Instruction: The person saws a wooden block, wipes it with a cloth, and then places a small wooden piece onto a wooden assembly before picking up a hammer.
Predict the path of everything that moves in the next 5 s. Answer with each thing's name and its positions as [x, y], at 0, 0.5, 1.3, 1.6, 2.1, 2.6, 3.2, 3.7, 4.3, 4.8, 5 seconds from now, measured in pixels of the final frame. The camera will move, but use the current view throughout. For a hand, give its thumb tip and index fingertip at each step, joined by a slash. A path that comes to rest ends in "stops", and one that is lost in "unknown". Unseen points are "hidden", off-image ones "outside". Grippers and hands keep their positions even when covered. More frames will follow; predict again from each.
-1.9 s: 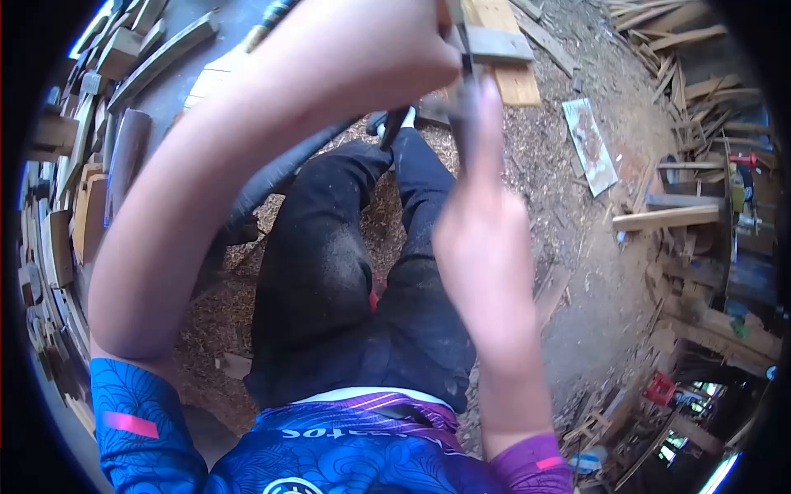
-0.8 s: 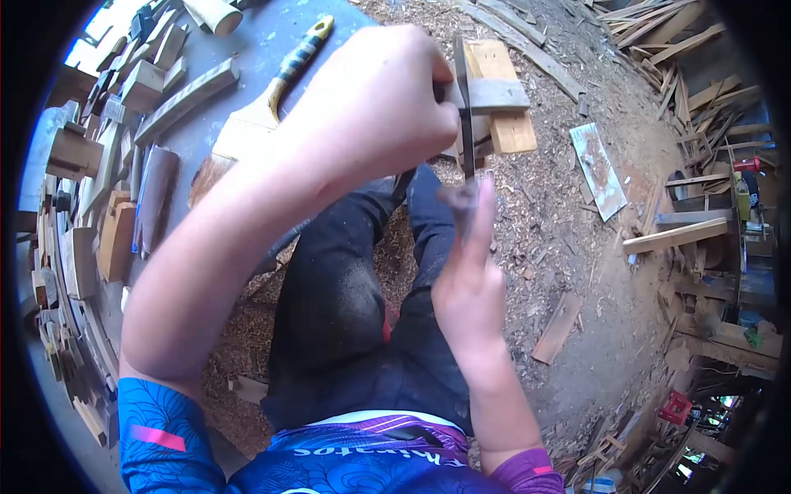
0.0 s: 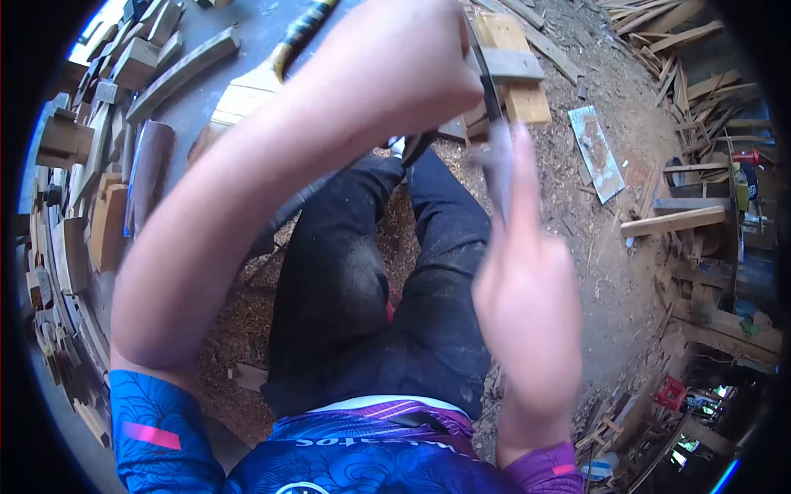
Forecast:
small saw with cloth-wrapped handle: [497, 130] [484, 89] [485, 97] [485, 96] [494, 182] [477, 122] [500, 193] [493, 128] [498, 165] [483, 95] [490, 157]
wooden assembly with yellow end caps: [512, 77] [512, 83] [521, 85] [520, 91] [515, 82] [516, 79] stops
left hand: [468, 61]/[448, 91] [482, 72]/[450, 99] [475, 75]/[465, 106] [466, 72]/[463, 102] [475, 61]/[461, 92] [470, 78]/[457, 50] [472, 73]/[456, 46] [463, 79]/[452, 54] [477, 61]/[448, 82] [473, 75]/[460, 47] [471, 76]/[449, 48]
right hand: [505, 219]/[522, 127] [501, 152]/[510, 68] [502, 187]/[511, 100] [489, 168]/[508, 91] [482, 239]/[531, 169] [464, 193]/[507, 131] [508, 270]/[517, 229] [498, 196]/[508, 185] [495, 231]/[508, 215] [482, 158]/[494, 141] [485, 218]/[495, 201]

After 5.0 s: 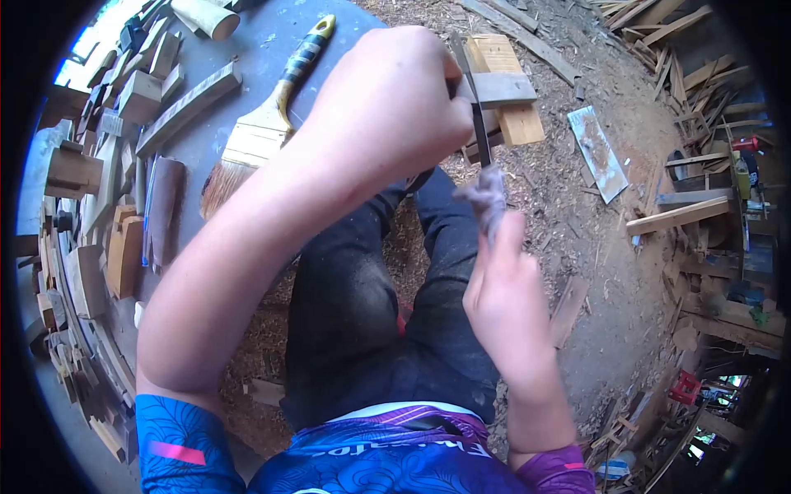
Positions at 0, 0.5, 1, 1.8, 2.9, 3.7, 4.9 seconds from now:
small saw with cloth-wrapped handle: [487, 179] [452, 116] [454, 133] [459, 126] [452, 131] [462, 193] [448, 129]
wooden assembly with yellow end caps: [504, 99] [484, 96] [511, 111] [522, 112] [515, 110] stops
left hand: [464, 104]/[443, 76] [411, 85]/[404, 59] [482, 106]/[488, 69] [499, 98]/[490, 82] [489, 97]/[489, 76] [487, 95]/[486, 79] [485, 91]/[483, 71]
right hand: [485, 238]/[494, 220] [458, 184]/[476, 151] [446, 198]/[466, 155] [459, 189]/[476, 161] [455, 197]/[474, 159] [468, 255]/[488, 212] [446, 206]/[474, 157]

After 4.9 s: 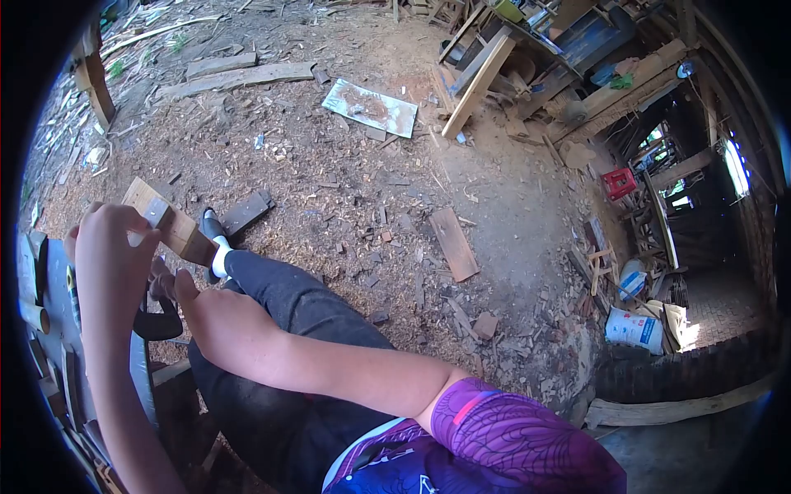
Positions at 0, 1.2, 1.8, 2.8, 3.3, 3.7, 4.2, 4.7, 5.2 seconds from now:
small saw with cloth-wrapped handle: [161, 274] [167, 283] [174, 289] [168, 268] [170, 279] [232, 323] [292, 333] [289, 305] [259, 200]
wooden assembly with yellow end caps: [171, 222] [171, 224] [171, 224] [163, 224] [170, 234] [181, 247] [189, 254] [165, 224] [217, 217]
left hand: [145, 237]/[134, 229] [142, 235]/[131, 229] [134, 236]/[123, 224] [136, 237]/[125, 228] [139, 234]/[130, 227] [165, 230]/[146, 217] [152, 224]/[138, 205] [134, 205]/[127, 202] [112, 212]/[114, 198]
right hand: [205, 319]/[192, 269] [216, 324]/[207, 298] [219, 327]/[213, 297] [201, 318]/[189, 285] [210, 326]/[196, 276] [270, 356]/[266, 332] [328, 370]/[328, 356] [306, 348]/[308, 331] [282, 192]/[225, 217]

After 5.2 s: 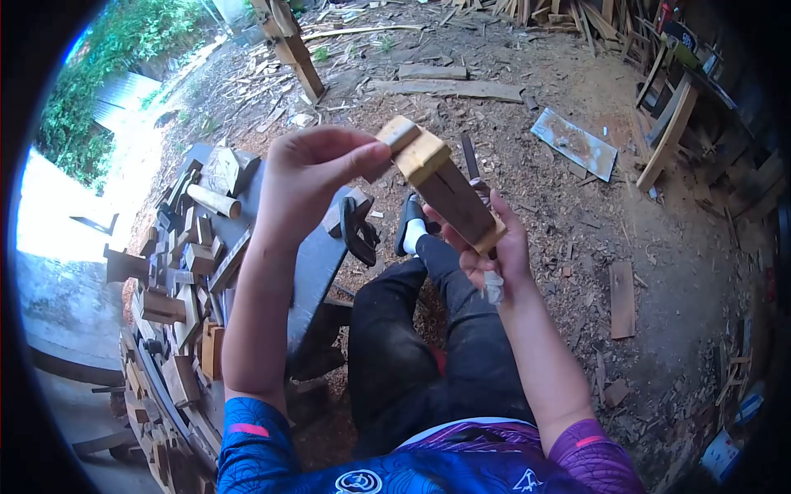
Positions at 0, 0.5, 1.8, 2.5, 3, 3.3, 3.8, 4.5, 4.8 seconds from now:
small saw with cloth-wrapped handle: [478, 188] [456, 164] [292, 172] [217, 205] [213, 202] [210, 211] [244, 339] [238, 316] [238, 316]
wooden assembly with yellow end caps: [445, 188] [426, 197] [291, 190] [300, 244] [294, 243] [273, 245] stops
small dark wooden piece: hidden hidden [181, 283] [181, 283] [181, 283] [173, 279] [157, 268] [253, 187] [257, 185]
left hand: [381, 150]/[378, 145] [283, 176]/[292, 218] [249, 273]/[213, 242] [217, 378]/[207, 376] [215, 341]/[209, 336] [189, 294]/[187, 284] [143, 265]/[151, 251] [256, 193]/[258, 171] [253, 197]/[255, 168]
right hand: [497, 187]/[449, 192] [457, 177]/[426, 195] [288, 160]/[280, 176] [237, 237]/[258, 215] [226, 226]/[248, 203] [217, 238]/[246, 219] [269, 355]/[250, 322] [323, 365]/[303, 341] [394, 375]/[382, 363]

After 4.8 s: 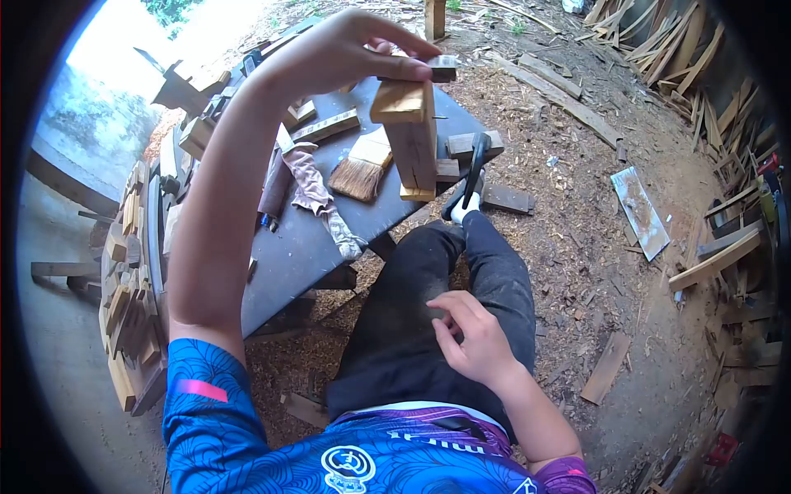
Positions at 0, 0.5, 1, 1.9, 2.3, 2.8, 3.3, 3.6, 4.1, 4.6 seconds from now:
wooden assembly with yellow end caps: [410, 133] [410, 133] [405, 151] [442, 120] [489, 118] [434, 103] [432, 105] [417, 104] stops
small dark wooden piece: [433, 68] [440, 73] [383, 100] [425, 71] [458, 100] [483, 125] [478, 129] [468, 123] stops
left hand: [419, 75]/[429, 53] [428, 73]/[435, 61] [412, 127]/[422, 72] [424, 191]/[425, 131] [433, 154]/[431, 100] [360, 97]/[371, 90] [359, 99]/[372, 88] [351, 99]/[364, 89] stops
right hand: [438, 325]/[435, 306] [493, 317]/[489, 307] [422, 137]/[410, 106] [402, 134]/[439, 62] [534, 86]/[549, 92] [495, 111]/[495, 109] [489, 113]/[493, 95] [475, 117]/[477, 81] [475, 119]/[477, 85] [473, 108]/[474, 79]

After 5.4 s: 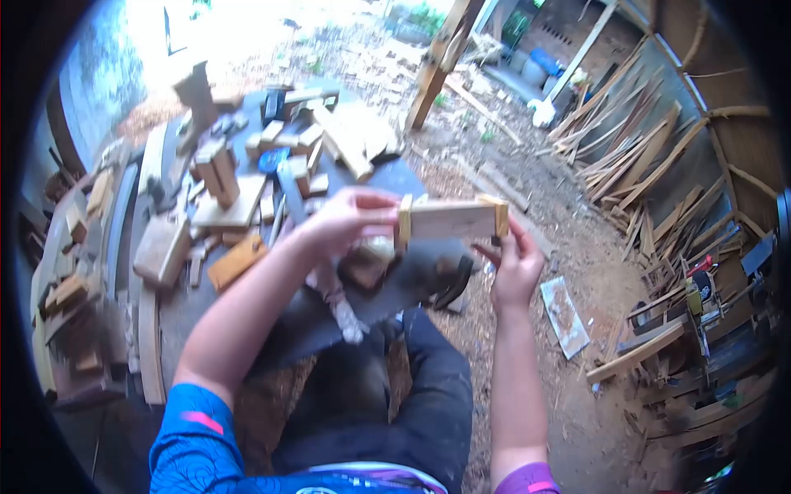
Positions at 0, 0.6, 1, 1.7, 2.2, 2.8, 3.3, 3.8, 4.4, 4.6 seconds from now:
wooden assembly with yellow end caps: [452, 220] [440, 253] [411, 247] [419, 248] [422, 249] [417, 244] [422, 246] [420, 253] [435, 258] [434, 256]
small dark wooden piece: [489, 247] [472, 213] [432, 214] [427, 223] [414, 235] [410, 234] [414, 231] [430, 236] [481, 240] [477, 238]
long wooden strip with dark marks: [338, 208] [338, 208] [338, 208] [338, 208] [338, 208] [338, 208] [338, 208] [338, 208] [336, 200] [361, 249]
left hand: [394, 214]/[401, 206] [397, 293]/[408, 246] [369, 301]/[383, 272] [409, 290]/[417, 222] [396, 291]/[413, 241] [377, 281]/[394, 240] [363, 263]/[377, 229] [338, 237]/[338, 198] [325, 215]/[335, 197] [333, 258]/[334, 250]
right hand: [504, 228]/[501, 212] [491, 225]/[478, 206] [448, 236]/[441, 211] [448, 243]/[438, 223] [428, 260]/[429, 236] [393, 276]/[422, 233] [391, 263]/[425, 233] [401, 259]/[435, 240] [450, 254]/[492, 238] [448, 253]/[486, 236]

